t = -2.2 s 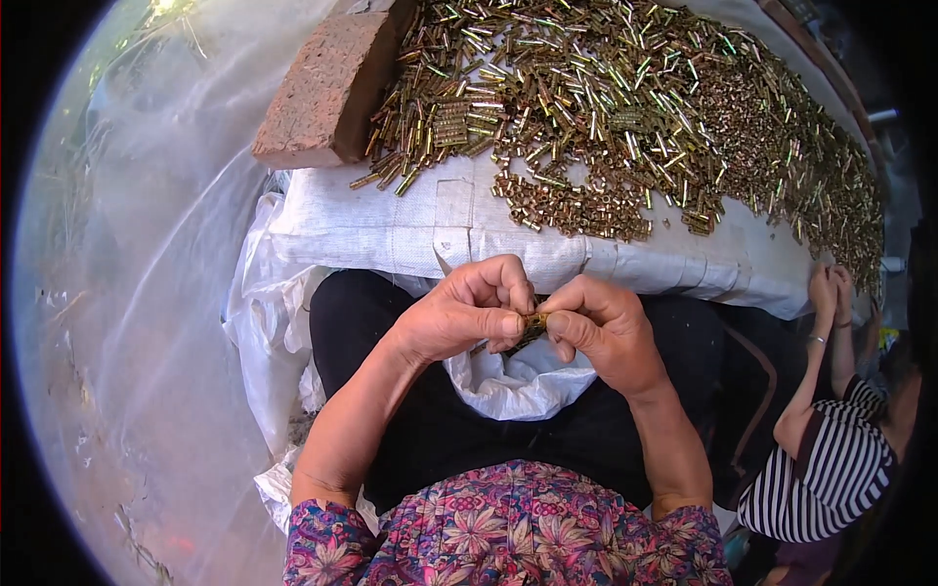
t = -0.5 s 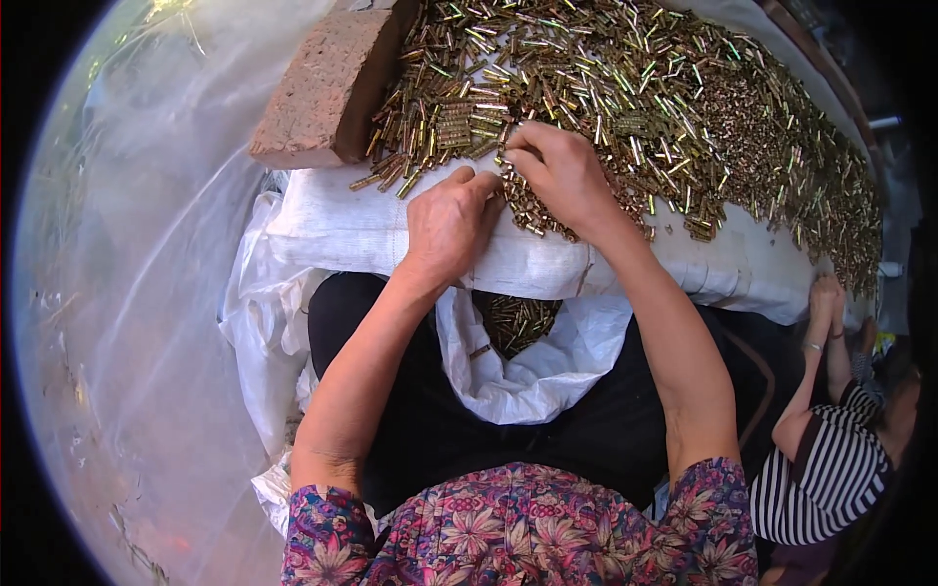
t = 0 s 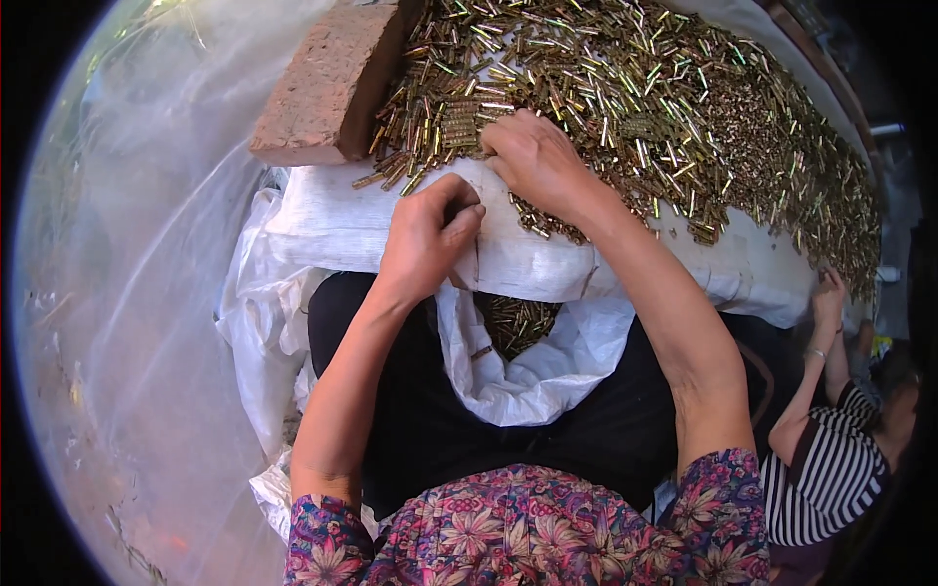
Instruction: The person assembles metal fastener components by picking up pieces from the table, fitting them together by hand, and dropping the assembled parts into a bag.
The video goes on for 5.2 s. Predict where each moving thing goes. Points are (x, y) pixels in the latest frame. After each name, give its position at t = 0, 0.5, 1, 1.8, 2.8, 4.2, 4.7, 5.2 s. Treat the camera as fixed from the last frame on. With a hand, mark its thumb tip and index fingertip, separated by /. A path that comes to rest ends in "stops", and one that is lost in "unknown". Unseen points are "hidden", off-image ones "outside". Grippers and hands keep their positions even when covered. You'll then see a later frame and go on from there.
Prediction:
brass-colored metal anchor sleeve: hidden (517, 252) (531, 285) (545, 361) hidden hidden hidden hidden
brass-colored metal anchor sleeve: hidden hidden hidden hidden (538, 170) (583, 247) (567, 265) (557, 274)
left hand: (476, 212)/(468, 210) (495, 248)/(496, 247) (515, 288)/(508, 282) (533, 368)/(538, 343) (502, 191)/(493, 182) (502, 188)/(491, 179) (481, 190)/(471, 183) (496, 245)/(493, 233)
right hand: (498, 159)/(499, 150) (534, 255)/(533, 252) (545, 284)/(542, 284) (560, 347)/(556, 353) (550, 167)/(547, 175) (591, 247)/(581, 221) (592, 253)/(588, 256) (580, 276)/(576, 275)

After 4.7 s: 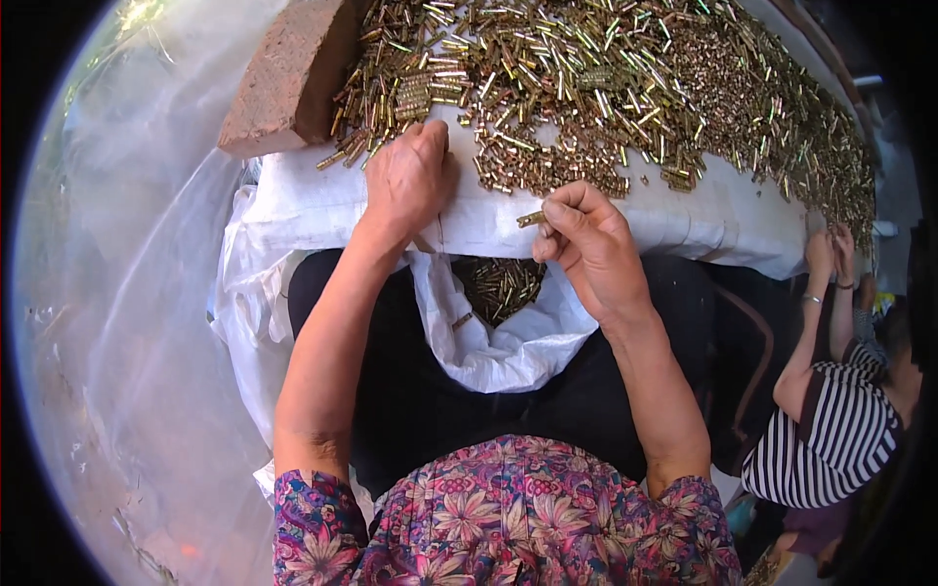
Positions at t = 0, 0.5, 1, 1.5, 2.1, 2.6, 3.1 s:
brass-colored metal anchor sleeve: (532, 218) (523, 228) (519, 251) (521, 266) (527, 321) (526, 319) hidden
left hand: (445, 157)/(435, 151) (459, 205)/(457, 195) (495, 252)/(494, 247) (502, 272)/(499, 267) (512, 338)/(507, 317) (508, 337)/(506, 318) (475, 203)/(464, 192)
right hand: (557, 204)/(554, 207) (546, 228)/(543, 227) (545, 245)/(540, 250) (546, 256)/(544, 262) (553, 309)/(551, 312) (545, 311)/(544, 315) (534, 153)/(540, 147)

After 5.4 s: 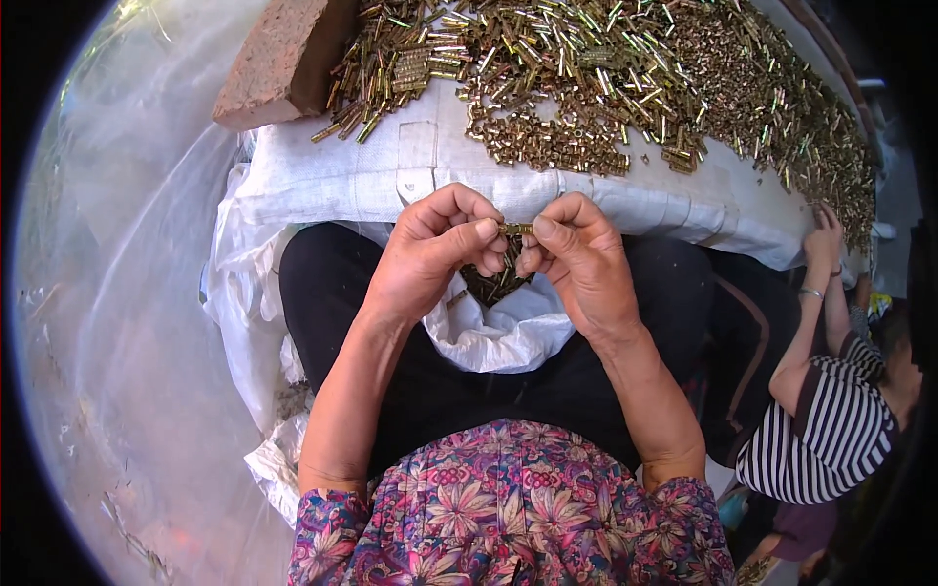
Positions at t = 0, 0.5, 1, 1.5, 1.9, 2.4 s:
brass-colored metal anchor sleeve: (517, 229) (521, 262) (515, 302) hidden hidden hidden
left hand: (486, 219)/(492, 219) (501, 257)/(503, 249) (484, 214)/(485, 203) (467, 146)/(469, 136) (467, 140)/(464, 130) (507, 193)/(511, 192)
right hand: (546, 221)/(544, 225) (543, 251)/(544, 255) (537, 279)/(537, 283) (582, 114)/(587, 106) (572, 110)/(583, 106) (552, 201)/(541, 197)

